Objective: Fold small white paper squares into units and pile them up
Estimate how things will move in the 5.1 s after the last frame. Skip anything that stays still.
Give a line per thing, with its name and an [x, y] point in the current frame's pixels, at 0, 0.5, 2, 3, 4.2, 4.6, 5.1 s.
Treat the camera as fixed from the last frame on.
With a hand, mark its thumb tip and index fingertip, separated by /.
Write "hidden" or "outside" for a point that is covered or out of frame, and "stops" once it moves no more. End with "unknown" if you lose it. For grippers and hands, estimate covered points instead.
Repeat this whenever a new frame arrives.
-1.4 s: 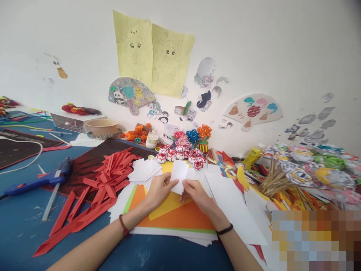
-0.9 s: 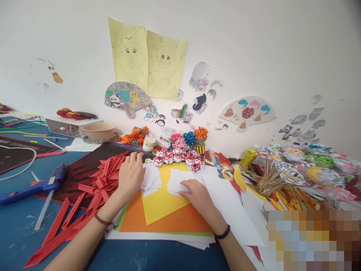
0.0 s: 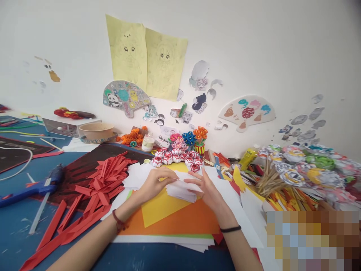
white paper square: [183, 185] [182, 183] [173, 185] [174, 184] [172, 193] stops
right hand: [200, 170]/[191, 171] [191, 177]/[195, 163] [182, 180]/[180, 184] [183, 179]/[180, 187] [180, 183]/[181, 194] stops

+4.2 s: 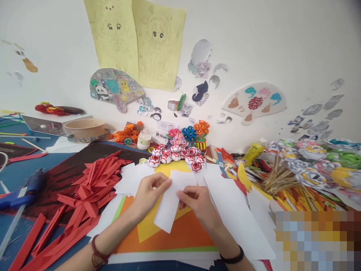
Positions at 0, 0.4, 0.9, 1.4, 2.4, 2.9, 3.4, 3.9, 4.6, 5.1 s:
white paper square: [170, 203] [170, 207] [171, 205] [172, 207] [176, 201] [178, 199] [180, 194] [182, 190] [178, 199] [171, 217]
left hand: [172, 180]/[170, 188] [170, 179]/[169, 188] [171, 180]/[171, 188] [171, 180]/[170, 186] [176, 186]/[173, 195] [177, 187]/[174, 197] [177, 188]/[166, 201] [176, 190]/[173, 200] [172, 189]/[171, 197] [175, 195]/[174, 203]
right hand: [179, 191]/[180, 204] [178, 193]/[180, 206] [179, 191]/[182, 205] [180, 192]/[183, 206] [183, 189]/[187, 201] [187, 186]/[190, 198] [190, 183]/[193, 195] [194, 180]/[196, 192] [186, 184]/[184, 188] [179, 192]/[176, 197]

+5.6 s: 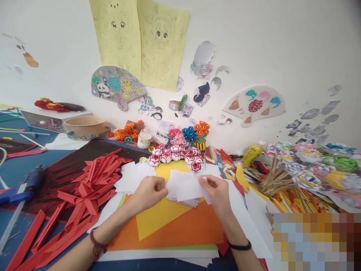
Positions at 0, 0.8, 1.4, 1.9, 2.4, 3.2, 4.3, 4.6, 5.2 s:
white paper square: [186, 187] [181, 204] [173, 193] [176, 181] [178, 193] [182, 188] [181, 190] [179, 190] [180, 184]
left hand: [164, 190]/[164, 196] [174, 186]/[172, 194] [166, 176]/[164, 183] [165, 173]/[166, 175] [175, 185]/[174, 190] [180, 199]/[182, 181] [169, 177]/[168, 188] [168, 174]/[167, 185] [178, 190]/[181, 180]
right hand: [198, 179]/[196, 182] [182, 195]/[180, 198] [191, 194]/[190, 202] [193, 178]/[189, 191] [188, 183]/[190, 192] [190, 182]/[195, 194] [186, 187]/[182, 181] [185, 188]/[182, 183] [182, 193]/[178, 188]

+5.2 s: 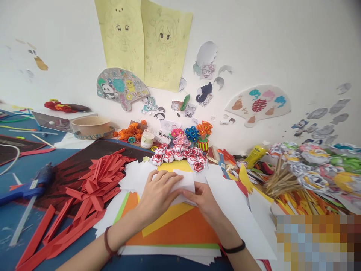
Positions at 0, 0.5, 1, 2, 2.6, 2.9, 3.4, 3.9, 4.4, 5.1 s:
white paper square: [182, 183] [180, 194] [182, 195] [184, 185] [178, 199] [181, 205] [181, 207] [171, 183] [177, 186] [177, 186]
left hand: [180, 189]/[183, 179] [180, 187]/[180, 189] [177, 189]/[178, 195] [174, 179]/[175, 181] [174, 183]/[173, 189] [176, 184]/[174, 191] [177, 187]/[175, 194] [163, 170]/[162, 174] [174, 176]/[175, 180] [176, 184]/[178, 171]
right hand: [185, 191]/[180, 187] [186, 186]/[186, 184] [189, 184]/[189, 188] [197, 178]/[198, 184] [185, 192]/[184, 196] [186, 190]/[184, 197] [186, 198]/[186, 202] [193, 185]/[192, 186] [178, 193]/[178, 176] [181, 189]/[179, 176]

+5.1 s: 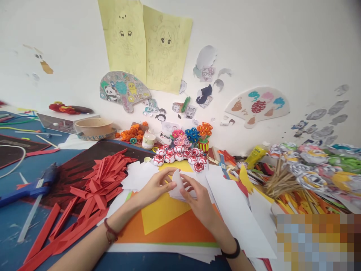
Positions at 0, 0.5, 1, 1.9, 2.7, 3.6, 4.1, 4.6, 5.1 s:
white paper square: [178, 185] [182, 185] [182, 185] [176, 204] [177, 216] [179, 219] [179, 209] [178, 212] [177, 218]
left hand: [177, 183]/[179, 171] [178, 182]/[176, 190] [174, 175]/[170, 185] [180, 186]/[178, 185] [181, 192]/[181, 195] [181, 191]/[183, 193] [180, 186]/[182, 187] [179, 190]/[180, 191] [178, 193]/[179, 198]
right hand: [182, 188]/[180, 175] [182, 189]/[187, 173] [190, 181]/[184, 177] [186, 187]/[182, 189] [182, 193]/[181, 197] [184, 192]/[184, 196] [186, 187]/[184, 192] [183, 189]/[182, 193] [181, 193]/[180, 197]

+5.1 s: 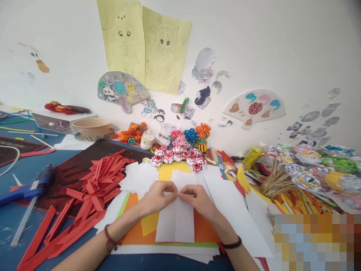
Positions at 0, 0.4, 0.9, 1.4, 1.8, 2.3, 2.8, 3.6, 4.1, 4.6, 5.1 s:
white paper square: [175, 218] [176, 217] [176, 214] [176, 213] [179, 209] [176, 208] [177, 204] [180, 197] stops
left hand: [177, 194]/[178, 198] [175, 193]/[178, 197] [175, 191]/[179, 193] [175, 189]/[178, 191] [177, 186]/[179, 189] [176, 185]/[173, 193] [175, 183]/[174, 188] [173, 182]/[160, 190] [173, 181]/[160, 189] [173, 182]/[161, 190] [172, 183]/[162, 192]
right hand: [180, 194]/[178, 197] [180, 193]/[178, 196] [181, 190]/[179, 194] [181, 189]/[178, 192] [183, 188]/[182, 191] [182, 192]/[182, 193] [184, 188]/[182, 186] [186, 187]/[185, 185] [187, 186]/[185, 183] [184, 186]/[183, 187] [184, 187]/[183, 186]

